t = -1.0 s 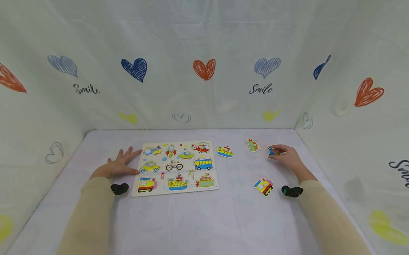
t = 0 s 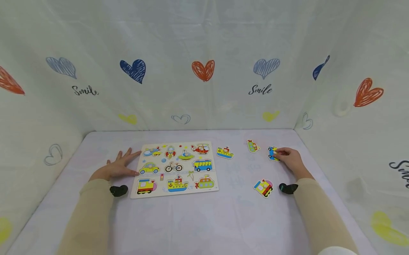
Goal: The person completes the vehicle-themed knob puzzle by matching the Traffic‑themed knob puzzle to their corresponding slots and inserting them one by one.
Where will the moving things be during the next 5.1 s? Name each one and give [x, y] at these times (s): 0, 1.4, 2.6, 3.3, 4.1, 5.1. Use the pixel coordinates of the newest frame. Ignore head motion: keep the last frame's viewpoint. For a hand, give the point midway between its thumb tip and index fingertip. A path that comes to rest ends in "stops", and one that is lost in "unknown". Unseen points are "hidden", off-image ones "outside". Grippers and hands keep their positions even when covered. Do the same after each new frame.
blue bus puzzle piece: [273, 154] [265, 154] [226, 158] [210, 165] [203, 166] [202, 165]
right hand: [275, 154] [265, 153] [224, 157] [208, 164] [200, 166] [200, 166]

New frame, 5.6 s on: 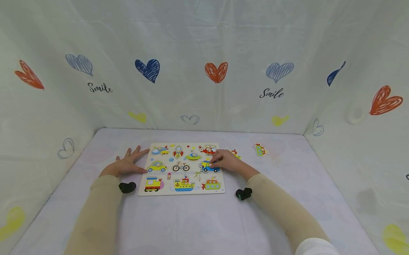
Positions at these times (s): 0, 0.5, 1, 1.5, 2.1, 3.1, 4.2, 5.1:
red and yellow train puzzle piece: [271, 191] [271, 191] [271, 191] [271, 191] [271, 191] [271, 193] [234, 184] [193, 181]
right hand: [207, 167] [207, 168] [208, 166] [235, 168] [251, 172] [272, 193] [234, 187] [191, 184]

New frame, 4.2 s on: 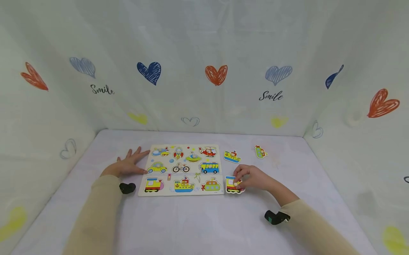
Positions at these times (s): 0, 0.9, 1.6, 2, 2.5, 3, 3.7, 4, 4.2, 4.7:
red and yellow train puzzle piece: [235, 185] [194, 182] [164, 185] [155, 184] stops
right hand: [234, 188] [192, 185] [161, 186] [152, 186] [150, 186] [149, 185] [149, 186] [149, 187] [149, 187] [163, 177]

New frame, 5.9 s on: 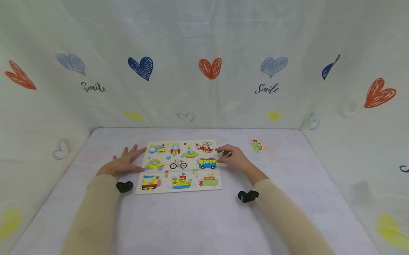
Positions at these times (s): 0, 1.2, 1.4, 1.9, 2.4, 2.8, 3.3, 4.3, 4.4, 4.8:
yellow and blue ship puzzle piece: [228, 153] [229, 151] [229, 151] [229, 152] [229, 152] [228, 154] [217, 160] [184, 182] [183, 182] [180, 183]
right hand: [214, 156] [227, 151] [228, 151] [228, 150] [228, 151] [227, 152] [215, 157] [181, 181] [179, 181] [176, 182]

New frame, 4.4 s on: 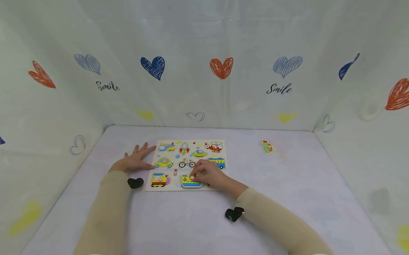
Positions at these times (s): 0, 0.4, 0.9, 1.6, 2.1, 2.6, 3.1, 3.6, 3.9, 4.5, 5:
right hand: [188, 181] [185, 181] [185, 182] [185, 182] [188, 173] [215, 160] [243, 160] [264, 157] [269, 153] [271, 150] [270, 149]

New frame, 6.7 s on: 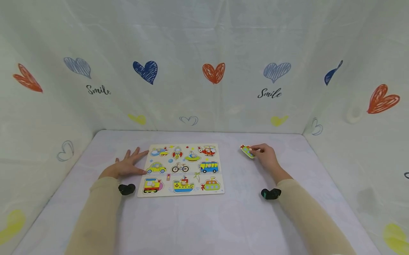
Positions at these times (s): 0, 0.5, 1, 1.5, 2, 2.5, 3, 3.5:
green submarine puzzle piece: [247, 152] [226, 167] [216, 180] [211, 184] stops
right hand: [250, 150] [227, 165] [214, 179] [209, 183] stops

